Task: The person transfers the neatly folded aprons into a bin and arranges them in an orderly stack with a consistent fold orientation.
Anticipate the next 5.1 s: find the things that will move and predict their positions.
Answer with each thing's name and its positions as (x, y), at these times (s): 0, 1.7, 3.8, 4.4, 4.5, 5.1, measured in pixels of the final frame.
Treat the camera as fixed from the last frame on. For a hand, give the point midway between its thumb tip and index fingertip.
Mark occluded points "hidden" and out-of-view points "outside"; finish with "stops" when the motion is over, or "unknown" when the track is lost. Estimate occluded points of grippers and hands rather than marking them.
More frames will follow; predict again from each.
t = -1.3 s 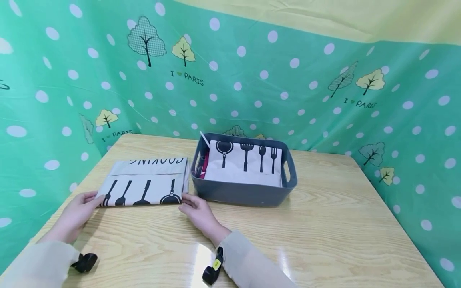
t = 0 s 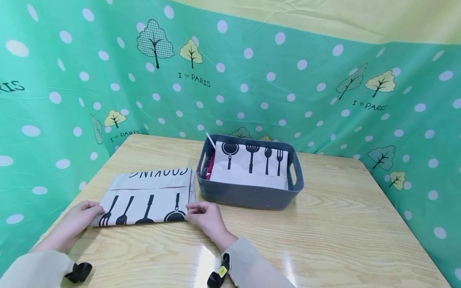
folded white apron with utensil print: (148, 197) (147, 208) (146, 211) (143, 215) (143, 215) (142, 219)
left hand: (97, 208) (96, 204) (108, 198) unknown
right hand: (181, 214) (180, 227) (192, 205) (188, 209) (187, 209) (179, 212)

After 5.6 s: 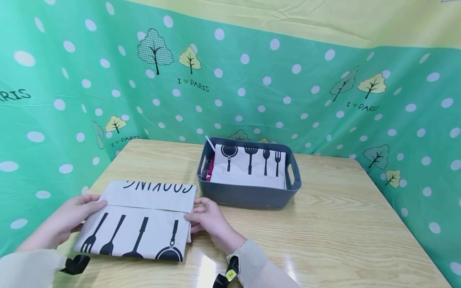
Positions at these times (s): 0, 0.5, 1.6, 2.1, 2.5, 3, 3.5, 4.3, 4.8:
folded white apron with utensil print: (141, 219) (138, 214) (156, 199) (170, 192) (184, 191) (198, 189) (213, 189) (232, 176) (240, 166)
left hand: (96, 200) (90, 193) (110, 182) (123, 177) (135, 176) (150, 173) (166, 172) (188, 157) (197, 147)
right hand: (182, 211) (183, 208) (207, 191) (222, 183) (235, 181) (249, 179) (261, 180) (276, 170) (281, 160)

